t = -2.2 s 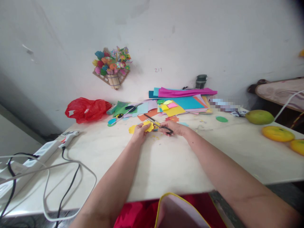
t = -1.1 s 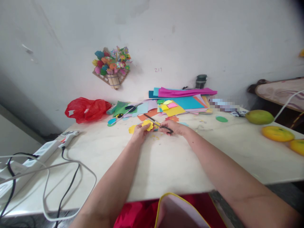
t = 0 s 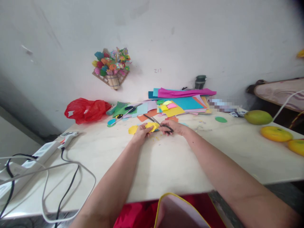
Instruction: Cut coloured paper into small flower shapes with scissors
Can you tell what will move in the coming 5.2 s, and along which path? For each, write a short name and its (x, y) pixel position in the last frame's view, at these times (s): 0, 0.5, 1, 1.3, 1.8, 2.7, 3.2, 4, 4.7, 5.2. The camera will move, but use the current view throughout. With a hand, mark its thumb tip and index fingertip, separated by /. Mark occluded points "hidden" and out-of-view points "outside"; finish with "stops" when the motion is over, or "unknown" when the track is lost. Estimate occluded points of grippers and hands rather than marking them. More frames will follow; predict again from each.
left hand: (154, 127)/(151, 127) (157, 131)/(154, 132) (157, 131)/(155, 131) (154, 128)/(153, 127) (151, 124)/(150, 123) (149, 124)/(149, 123) stops
right hand: (158, 130)/(160, 130) (158, 127)/(157, 122) (158, 128)/(157, 122) (158, 126)/(158, 121) (157, 129)/(160, 129) (156, 131)/(159, 131) stops

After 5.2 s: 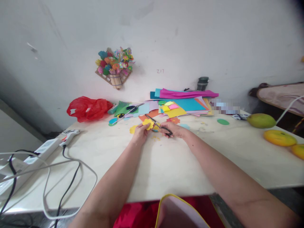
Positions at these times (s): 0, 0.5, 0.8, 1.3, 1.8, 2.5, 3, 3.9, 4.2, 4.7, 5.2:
black-handled scissors: (161, 127) (160, 127) (161, 127) (164, 122) (163, 119) (162, 120) (163, 119) (165, 117) (166, 117) (162, 119) (164, 122)
yellow paper flower: (148, 124) (148, 124) (147, 124) (152, 125) (155, 128) (154, 126) (155, 125) (156, 125) (158, 123) (155, 126) (150, 124)
left hand: (150, 124)/(150, 122) (150, 124)/(149, 123) (150, 124)/(149, 123) (154, 126)/(153, 126) (157, 129)/(156, 128) (156, 127)/(154, 127) (154, 126)/(153, 129) (156, 124)/(155, 124) (156, 127)/(156, 122) (157, 127)/(157, 126) (153, 124)/(152, 123)
right hand: (158, 128)/(161, 132) (158, 131)/(160, 132) (158, 133)/(161, 132) (161, 127)/(162, 123) (159, 126)/(160, 119) (159, 127)/(160, 121) (160, 125)/(161, 119) (161, 121)/(163, 119) (162, 122)/(163, 118) (160, 126)/(159, 119) (159, 127)/(162, 126)

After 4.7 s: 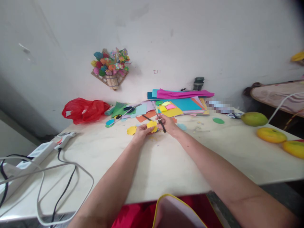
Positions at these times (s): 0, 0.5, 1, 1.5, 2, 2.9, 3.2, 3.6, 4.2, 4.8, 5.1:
black-handled scissors: (159, 120) (161, 123) (159, 126) stops
yellow paper flower: (152, 127) (147, 124) stops
left hand: (154, 128)/(154, 126) (150, 125)/(149, 124) (147, 124)/(147, 122) stops
right hand: (157, 127)/(156, 120) (156, 127)/(159, 126) (155, 131)/(159, 132) (153, 131)/(158, 133) (153, 129)/(157, 133) (153, 130)/(156, 132) (153, 130)/(156, 132) (153, 131)/(157, 132) (154, 131)/(158, 132) stops

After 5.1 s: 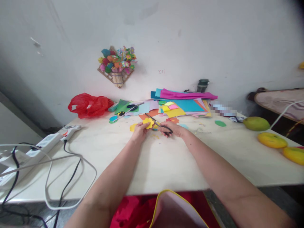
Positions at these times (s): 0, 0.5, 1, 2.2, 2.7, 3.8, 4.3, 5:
black-handled scissors: (161, 125) (160, 126) (160, 125) (163, 119) (161, 123) (160, 123) (159, 125) (159, 125)
right hand: (157, 130)/(161, 132) (157, 130)/(161, 132) (157, 130)/(161, 131) (159, 126)/(161, 121) (157, 128)/(159, 126) (155, 128)/(158, 126) (155, 128)/(157, 130) (155, 129)/(158, 130)

